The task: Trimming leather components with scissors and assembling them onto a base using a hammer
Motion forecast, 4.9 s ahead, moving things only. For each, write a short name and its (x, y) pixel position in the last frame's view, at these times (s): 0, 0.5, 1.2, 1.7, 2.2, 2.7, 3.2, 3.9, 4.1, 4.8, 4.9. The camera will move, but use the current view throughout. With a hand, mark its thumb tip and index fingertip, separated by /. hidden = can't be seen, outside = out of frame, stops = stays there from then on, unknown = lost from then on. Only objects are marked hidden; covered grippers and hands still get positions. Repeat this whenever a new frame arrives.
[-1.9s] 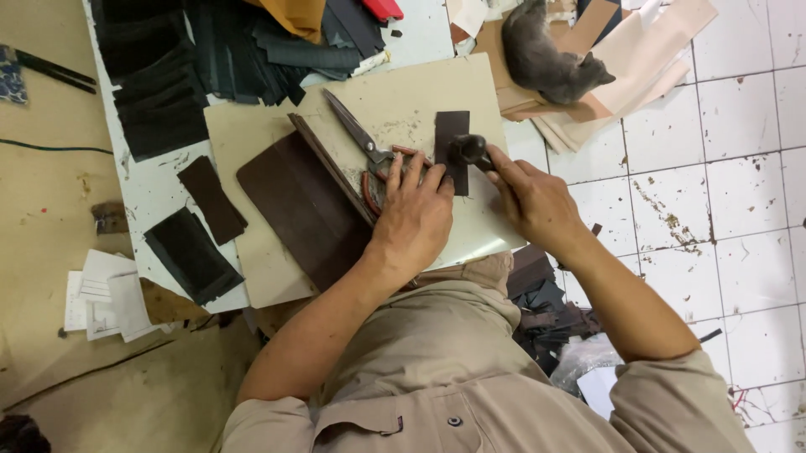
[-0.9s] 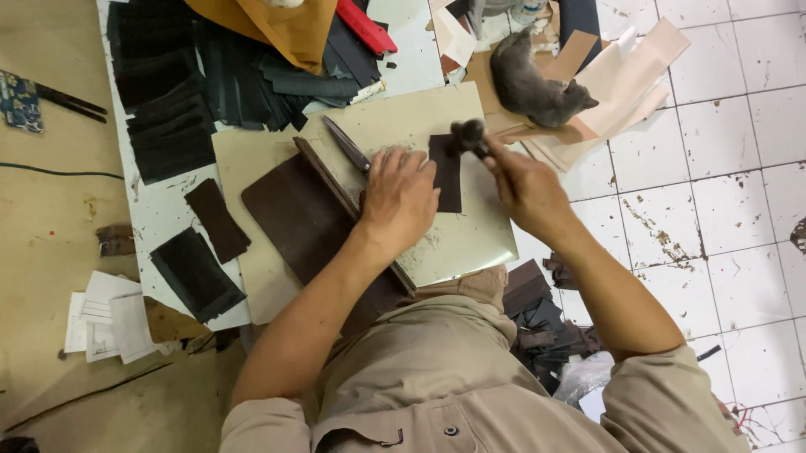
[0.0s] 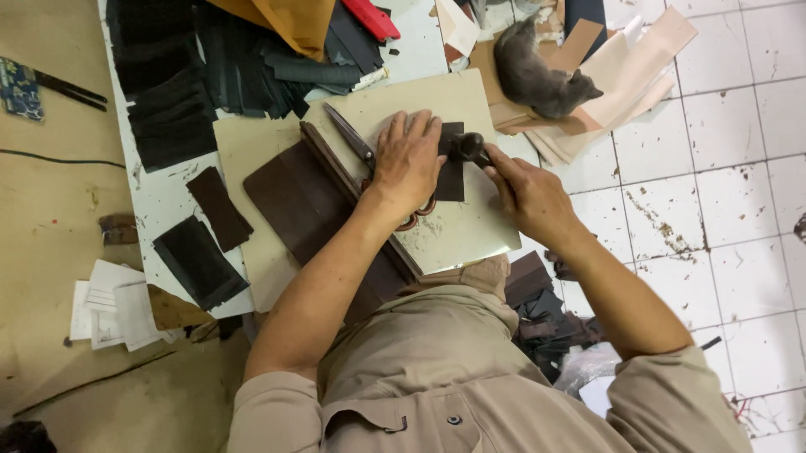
black-handled hammer: (495, 170) (499, 208) (476, 155) stops
small brown leather strip: (451, 164) (450, 161) (343, 212) (328, 242) (318, 254) (308, 265) (155, 282) (212, 217) stops
black rectangular leather piece: (199, 263) (199, 263) (199, 263) (199, 263) (199, 263) (199, 263) (199, 263) (196, 266) (190, 270) (301, 266) (323, 254)
large brown folding leather panel: (322, 214) (322, 214) (322, 214) (322, 214) (322, 214) (322, 214) (329, 231) (325, 232) (324, 233) (318, 222) (319, 230)
left hand: (443, 160)/(437, 122) (446, 157)/(443, 116) (315, 222)/(305, 214) (294, 267)/(287, 265) (271, 288)/(280, 289) (268, 299)/(278, 300) (121, 268)/(122, 259) (190, 249)/(161, 236) (180, 254)/(156, 244) (298, 242)/(289, 238) (328, 246)/(305, 221)
right hand: (490, 170)/(483, 146) (500, 215)/(487, 189) (463, 166)/(460, 140) (372, 232)/(376, 236) (360, 239)/(363, 244) (347, 250)/(351, 255) (377, 209)/(379, 192) (386, 201)/(381, 189) (362, 248)/(360, 218) (367, 249)/(348, 211) (373, 250)/(351, 211)

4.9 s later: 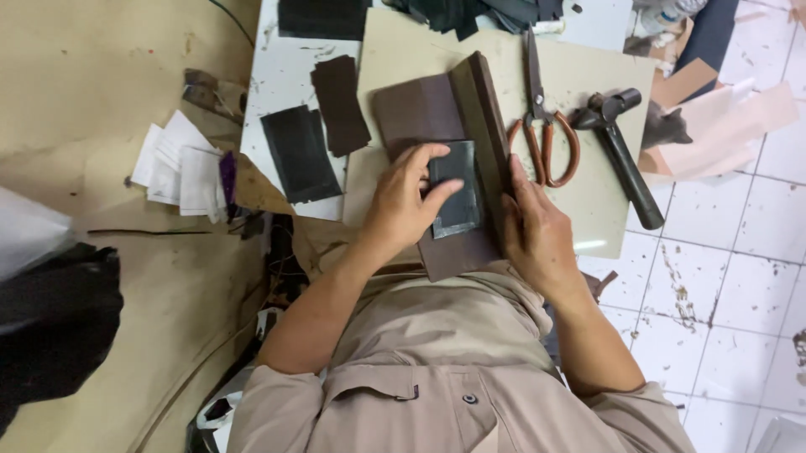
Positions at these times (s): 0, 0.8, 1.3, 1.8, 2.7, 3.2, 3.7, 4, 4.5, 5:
left hand: (459, 183)/(446, 148) (449, 186)/(446, 158) (453, 187)/(448, 159) (459, 185)/(456, 155) (464, 195)/(461, 160) (471, 191)/(467, 156) (469, 190)/(462, 163) (470, 188)/(466, 167) (465, 187)/(464, 172) (456, 189)/(456, 183)
right hand: (506, 204)/(510, 155) (489, 210)/(513, 156) (481, 213)/(513, 154) (481, 212)/(511, 153) (481, 213)/(511, 154) (482, 213)/(512, 153) (484, 214)/(509, 158) (479, 213)/(506, 149) (494, 211)/(506, 150) (457, 242)/(469, 174)

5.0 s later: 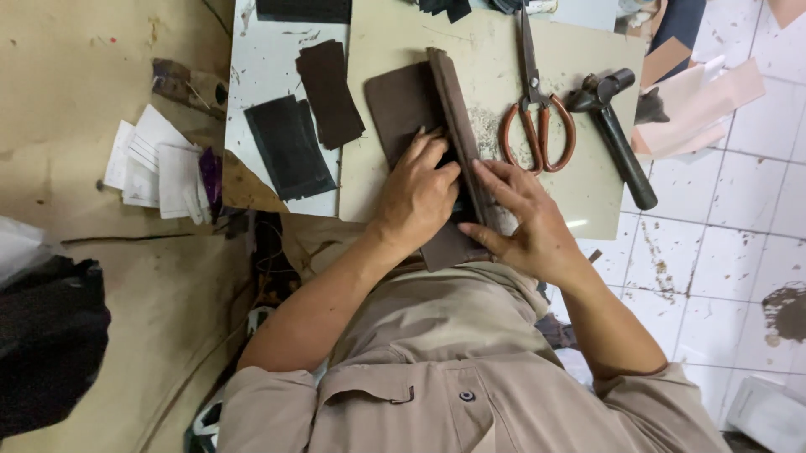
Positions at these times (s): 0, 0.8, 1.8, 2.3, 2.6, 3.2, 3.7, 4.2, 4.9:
black-handled hammer: (616, 133) (616, 133) (616, 133) (616, 133) (616, 133) (616, 133) (616, 133) (611, 129) (654, 151)
black rectangular leather piece: (457, 189) hidden (488, 190) (595, 183) (573, 177) (595, 154) (577, 154) stops
large brown folding leather panel: (432, 160) (437, 165) (437, 144) stops
left hand: (455, 178)/(455, 172) (443, 181)/(451, 155) (465, 169)/(463, 155) (587, 163)/(609, 132) (548, 175)/(574, 133) (589, 196)/(584, 194) (570, 206)/(582, 181) (571, 213)/(589, 178) (560, 215)/(584, 173)
right hand: (462, 233)/(472, 163) (441, 187)/(430, 74) (518, 209)/(535, 165) (598, 214)/(619, 191) (586, 201)/(607, 181) (608, 180)/(604, 172) (588, 168)/(601, 165) (601, 160)/(609, 149) (677, 142)/(675, 130)

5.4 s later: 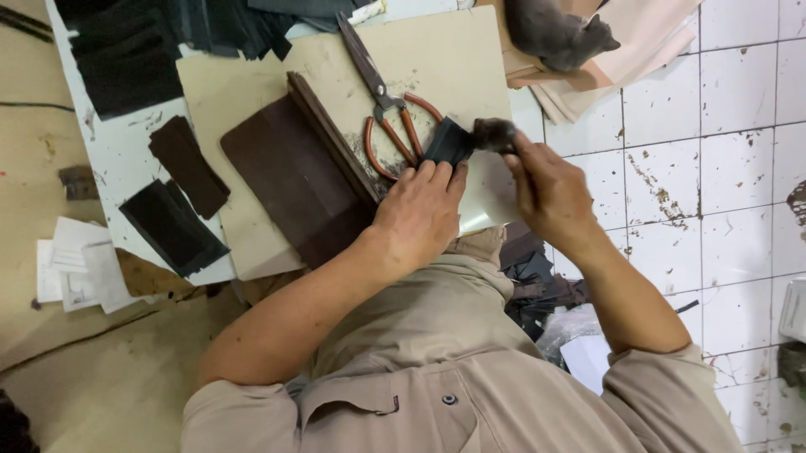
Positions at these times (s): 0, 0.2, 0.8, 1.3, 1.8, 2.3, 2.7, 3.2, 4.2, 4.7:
black-handled hammer: (516, 154) (508, 155) (505, 168) (490, 181) (488, 192) (483, 193) (479, 203) (475, 212) (493, 202) (491, 191)
left hand: (454, 214)/(461, 171) (454, 216)/(460, 173) (446, 212)/(456, 179) (440, 220)/(449, 192) (435, 225)/(445, 195) (430, 232)/(441, 203) (429, 236)/(437, 212) (427, 235)/(433, 218) (422, 238)/(425, 221) (427, 237)/(434, 211)
right hand: (512, 160)/(510, 135) (503, 161)/(502, 135) (499, 173)/(496, 147) (484, 187)/(481, 159) (480, 199)/(479, 171) (476, 201)/(476, 174) (472, 209)/(469, 181) (469, 220)/(464, 192) (483, 207)/(477, 182) (483, 196)/(483, 170)

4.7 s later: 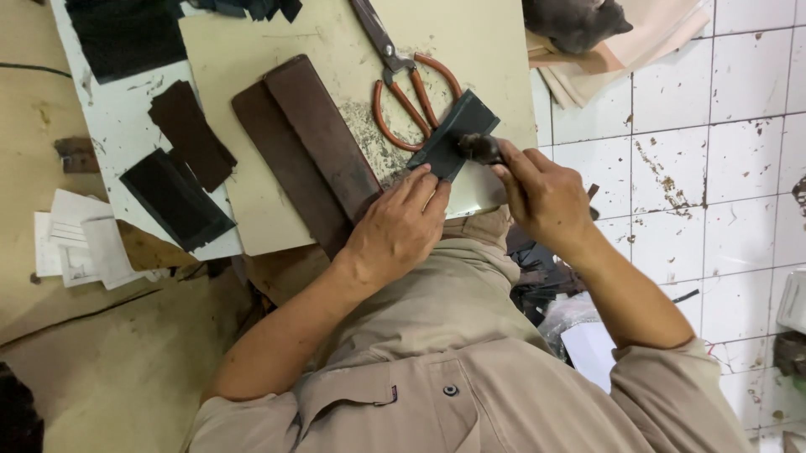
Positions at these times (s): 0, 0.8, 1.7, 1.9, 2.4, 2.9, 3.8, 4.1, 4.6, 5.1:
black-handled hammer: (506, 165) (515, 61) (510, 67) stops
black rectangular leather piece: (453, 137) (425, 209) (341, 225) (331, 231) (228, 270) (52, 205) (186, 134) stops
black rectangular leather piece: (176, 201) (176, 201) (176, 201) (176, 201) (176, 201) (176, 201) (177, 198) (160, 211) (192, 241) (349, 177)
large brown folding leather panel: (311, 155) (311, 155) (311, 155) (311, 155) (311, 155) (327, 174) (332, 168) (349, 161) (344, 161) (338, 157)
left hand: (438, 213)/(446, 186) (398, 236)/(389, 222) (289, 232)/(264, 200) (276, 238)/(248, 205) (189, 272)/(159, 257) (30, 211)/(11, 214) (175, 196)/(118, 169) (153, 199)/(105, 175) (164, 228)/(112, 204) (345, 184)/(328, 150)
right hand: (498, 170)/(498, 143) (489, 65)/(492, 28) (364, 233)/(351, 206) (363, 235)/(344, 207) (326, 237)/(306, 200) (335, 187)/(323, 157) (328, 222)/(310, 151) (377, 176)/(361, 124) (384, 175)/(375, 125) (399, 190)/(392, 129)

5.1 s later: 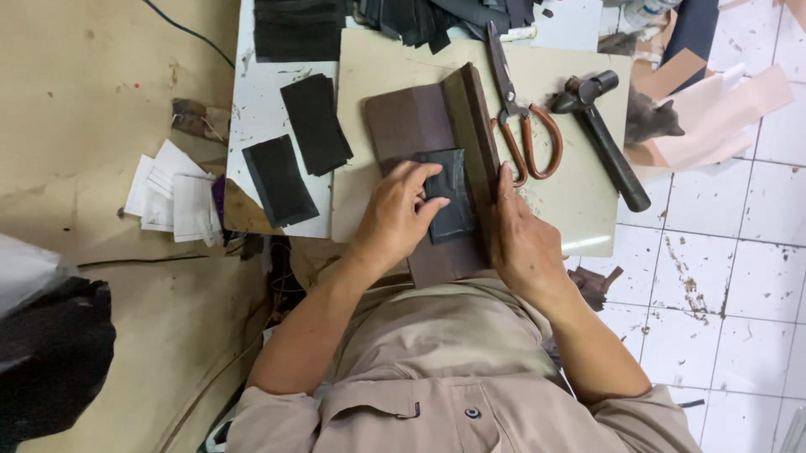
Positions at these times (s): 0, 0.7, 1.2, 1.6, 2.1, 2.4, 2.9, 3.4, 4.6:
black rectangular leather piece: (447, 196) (443, 192) (443, 191) (446, 190) (449, 194) (449, 213) hidden hidden (450, 194)
left hand: (440, 202)/(436, 169) (445, 206)/(438, 167) (450, 207)/(445, 168) (453, 208)/(447, 166) (458, 208)/(454, 185) (449, 209)/(445, 197) (437, 226)/(443, 188) (439, 226)/(450, 192) (418, 190)/(432, 148)
right hand: (496, 218)/(505, 164) (468, 224)/(510, 158) (474, 222)/(508, 158) (477, 225)/(505, 159) (488, 238)/(492, 166) (454, 249)/(467, 180) (417, 228)/(446, 210) (441, 259)/(432, 124) (503, 249)/(522, 170)

